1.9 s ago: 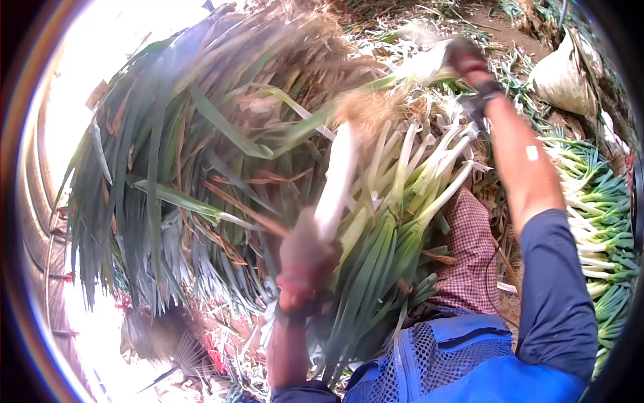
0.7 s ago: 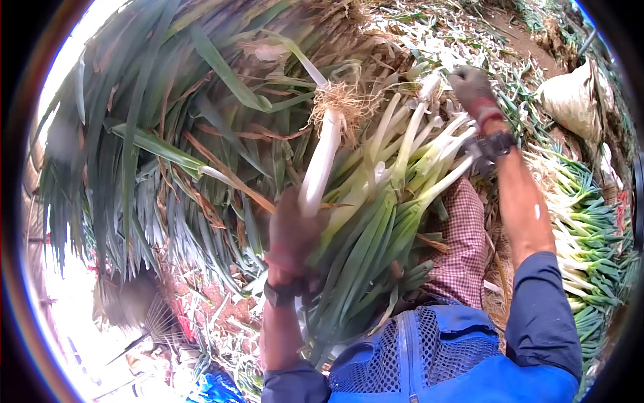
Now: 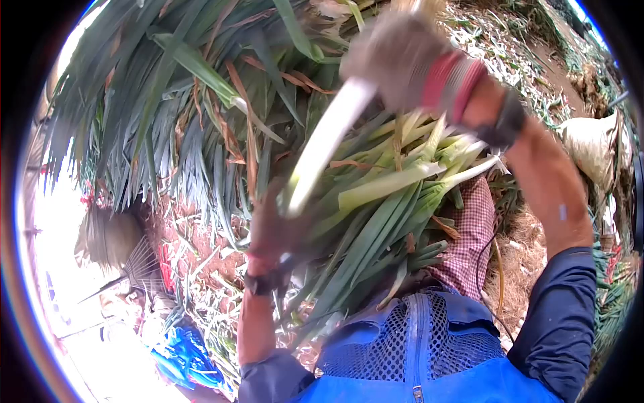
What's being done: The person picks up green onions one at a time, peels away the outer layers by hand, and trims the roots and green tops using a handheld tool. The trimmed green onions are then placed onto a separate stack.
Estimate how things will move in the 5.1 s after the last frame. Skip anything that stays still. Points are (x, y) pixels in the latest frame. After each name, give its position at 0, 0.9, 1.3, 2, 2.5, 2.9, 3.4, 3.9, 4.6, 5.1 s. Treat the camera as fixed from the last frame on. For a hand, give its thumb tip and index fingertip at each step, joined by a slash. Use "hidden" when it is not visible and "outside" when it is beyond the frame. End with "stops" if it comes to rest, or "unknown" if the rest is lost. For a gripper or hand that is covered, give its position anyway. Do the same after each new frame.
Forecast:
bunch of green onions: (302, 186) (557, 185) (609, 189) (585, 319) (587, 286) (587, 286) hidden hidden hidden hidden
bunch of green onions: (418, 191) (418, 191) (418, 191) (418, 191) (418, 191) (418, 191) (433, 176) (425, 168) (408, 187) (403, 177)

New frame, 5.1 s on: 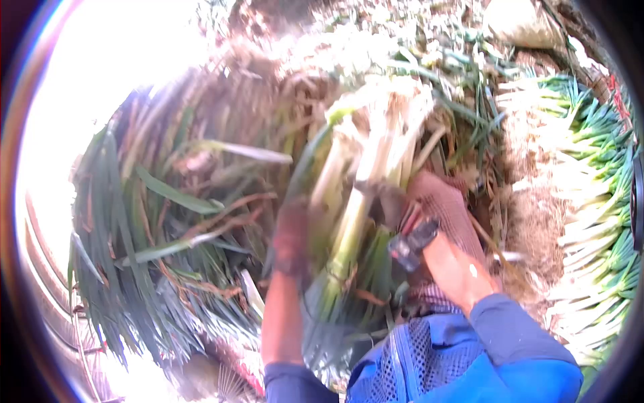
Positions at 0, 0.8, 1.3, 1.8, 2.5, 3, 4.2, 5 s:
bunch of green onions: (347, 242) (308, 257) (311, 312) (284, 340) (284, 317) (304, 303) (623, 231) (602, 216)
green onion peel with long leaf: hidden hidden (278, 162) (317, 138) hidden hidden hidden hidden
left hand: (326, 206)/(319, 202) (342, 247)/(308, 199) (337, 318)/(323, 284) (308, 341)/(296, 322) (329, 298)/(303, 279) (338, 300)/(314, 278) (360, 260)/(354, 244) (375, 202)/(361, 194)
right hand: (357, 179)/(348, 177) (311, 191)/(293, 184) (301, 122)/(296, 116) (357, 133)/(373, 125) (294, 230)/(283, 210) (316, 232)/(301, 226) (600, 232)/(593, 231) (493, 174)/(489, 177)

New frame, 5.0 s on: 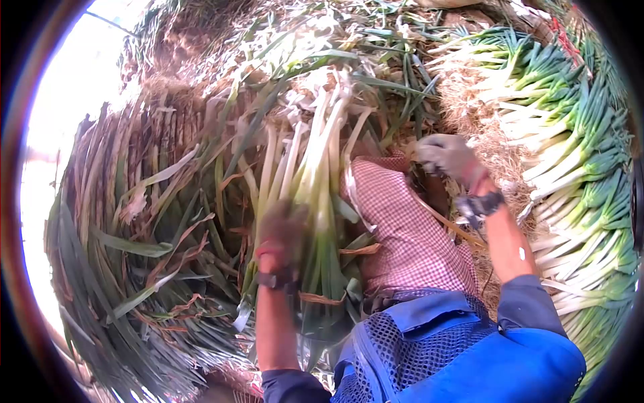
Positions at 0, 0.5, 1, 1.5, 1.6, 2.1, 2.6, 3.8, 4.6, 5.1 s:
bunch of green onions: (312, 186) (311, 202) (305, 212) (279, 217) (280, 218) (271, 221) (240, 229) (304, 327) (236, 306) (261, 286)
loose green onion leaf: hidden (202, 241) (224, 262) stops
strips of green onion skin: hidden hidden hidden hidden hidden hidden hidden (292, 132) (237, 159) hidden
left hand: (304, 205)/(291, 199) (204, 225)/(198, 221) (286, 219)/(253, 203) (286, 238)/(272, 223) (283, 239)/(273, 229) (290, 229)/(272, 214) (274, 235)/(241, 220) (306, 328)/(279, 314) (259, 309)/(249, 280) (283, 289)/(266, 272)
right hand: (422, 145)/(419, 148) (316, 146)/(326, 151) (311, 166)/(307, 173) (271, 179)/(275, 179) (273, 184)/(277, 185) (266, 181)/(264, 186) (233, 221)/(233, 227) (311, 96)/(316, 96) (246, 105)/(242, 60) (257, 119)/(258, 111)

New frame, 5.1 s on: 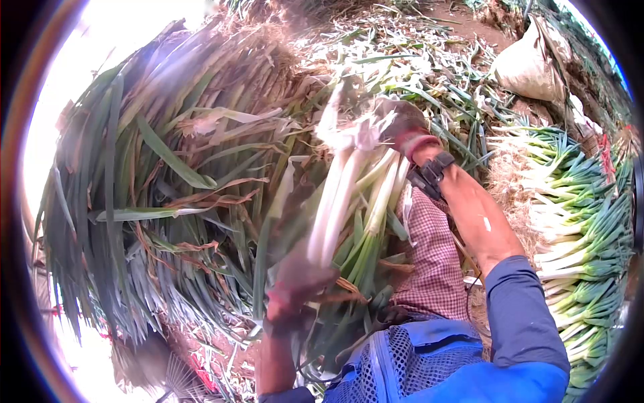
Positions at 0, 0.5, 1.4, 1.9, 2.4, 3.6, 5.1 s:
bunch of green onions: (320, 257) (333, 260) (336, 270) (334, 267) (337, 276) (583, 278) hidden
bunch of green onions: (372, 222) (372, 222) (372, 222) (372, 222) (372, 222) (372, 222) (417, 163)
left hand: (333, 269)/(318, 249) (338, 272)/(320, 253) (336, 281)/(320, 262) (337, 285)/(317, 265) (349, 290)/(331, 264) (370, 201)/(369, 187) (377, 205)/(373, 190)
right hand: (371, 115)/(373, 109) (372, 150)/(372, 141) (374, 175)/(385, 160) (419, 130)/(423, 103) (350, 241)/(354, 237) (564, 285)/(560, 288) (396, 160)/(388, 159)

